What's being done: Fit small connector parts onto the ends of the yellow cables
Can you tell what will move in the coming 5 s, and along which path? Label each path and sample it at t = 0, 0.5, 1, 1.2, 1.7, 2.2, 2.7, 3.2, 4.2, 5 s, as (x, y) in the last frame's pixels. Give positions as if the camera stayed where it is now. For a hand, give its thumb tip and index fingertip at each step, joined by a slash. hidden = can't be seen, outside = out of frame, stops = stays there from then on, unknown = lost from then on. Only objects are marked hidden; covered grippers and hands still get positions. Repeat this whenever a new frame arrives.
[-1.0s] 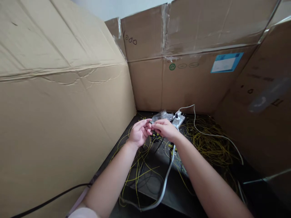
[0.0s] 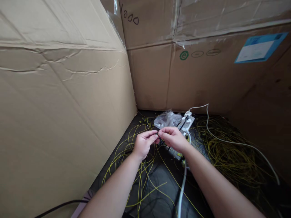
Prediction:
yellow cable: (169, 171) (170, 172) (169, 172) (168, 173) (168, 173) (167, 174) (166, 174) (163, 174) (159, 171) (161, 172)
left hand: (157, 136)/(157, 131) (156, 135)/(157, 132) (155, 134)/(156, 132) (154, 134)/(155, 131) (153, 133)/(153, 130) (151, 131)/(152, 129) (151, 132)/(152, 130) (149, 130)/(150, 129) (147, 130)/(149, 129) (151, 132)/(153, 130)
right hand: (159, 133)/(159, 137) (158, 133)/(158, 137) (156, 132)/(157, 137) (156, 132)/(156, 137) (160, 126)/(158, 133) (164, 127)/(162, 130) (166, 126)/(164, 128) (160, 124)/(160, 129) (155, 138)/(154, 138) (156, 132)/(156, 130)

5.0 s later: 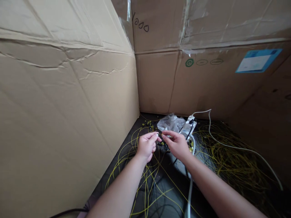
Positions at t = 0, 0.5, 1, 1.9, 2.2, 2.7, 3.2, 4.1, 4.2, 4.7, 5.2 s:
yellow cable: (169, 176) (171, 179) (170, 178) (173, 181) (173, 180) (174, 179) (176, 180) (173, 180) stops
right hand: (162, 135)/(161, 133) (165, 136)/(162, 135) (164, 138)/(161, 138) (164, 140)/(162, 141) (164, 139)/(162, 141) (165, 139)/(163, 142) (166, 140)/(165, 144) (168, 135)/(165, 138) (167, 135)/(165, 139) (168, 135)/(165, 138) (168, 135)/(166, 141)

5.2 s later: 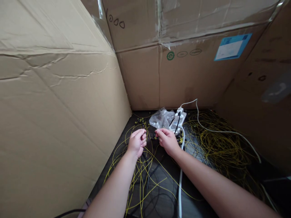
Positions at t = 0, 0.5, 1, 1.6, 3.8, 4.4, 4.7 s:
yellow cable: (165, 170) (166, 171) (168, 174) (169, 175) (154, 161) (155, 159) (156, 159)
small black and yellow connector: (145, 131) (147, 131) (146, 130) (145, 130) (141, 129) (141, 128) (142, 127)
left hand: (145, 129)/(146, 132) (146, 129)/(147, 129) (146, 130)/(146, 129) (145, 130)/(145, 129) (139, 127)/(142, 129) (139, 127)/(141, 128) (140, 128)/(141, 126)
right hand: (157, 130)/(156, 136) (149, 144)/(146, 143) (188, 118)/(187, 121) (183, 116)/(185, 120) unknown

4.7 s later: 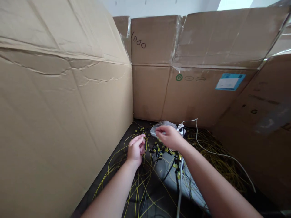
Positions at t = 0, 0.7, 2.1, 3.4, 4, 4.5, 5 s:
yellow cable: (156, 174) (150, 171) (151, 171) (154, 175) stops
right hand: (156, 133)/(154, 134) (148, 129)/(150, 127) (148, 135)/(146, 134) (148, 137)/(147, 135) (148, 138)/(146, 137) stops

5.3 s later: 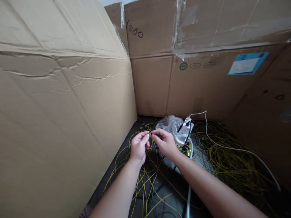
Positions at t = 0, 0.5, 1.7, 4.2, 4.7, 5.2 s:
small black and yellow connector: (150, 133) (150, 134) (155, 116) hidden hidden hidden
left hand: (149, 134)/(149, 133) (149, 135)/(149, 132) (156, 123)/(154, 114) (148, 164)/(144, 155) (188, 151)/(184, 143) (167, 129)/(168, 129)
right hand: (153, 135)/(151, 134) (152, 136)/(150, 136) (159, 112)/(156, 110) unknown

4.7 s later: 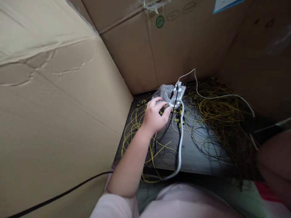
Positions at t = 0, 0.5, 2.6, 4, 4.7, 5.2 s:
yellow cable: hidden hidden (211, 98) (231, 52) (228, 43) (198, 73)
left hand: (170, 110)/(168, 106) (154, 99)/(156, 99) (143, 105)/(145, 110) (142, 105)/(144, 109) (142, 104)/(144, 109) (150, 92)/(150, 93)

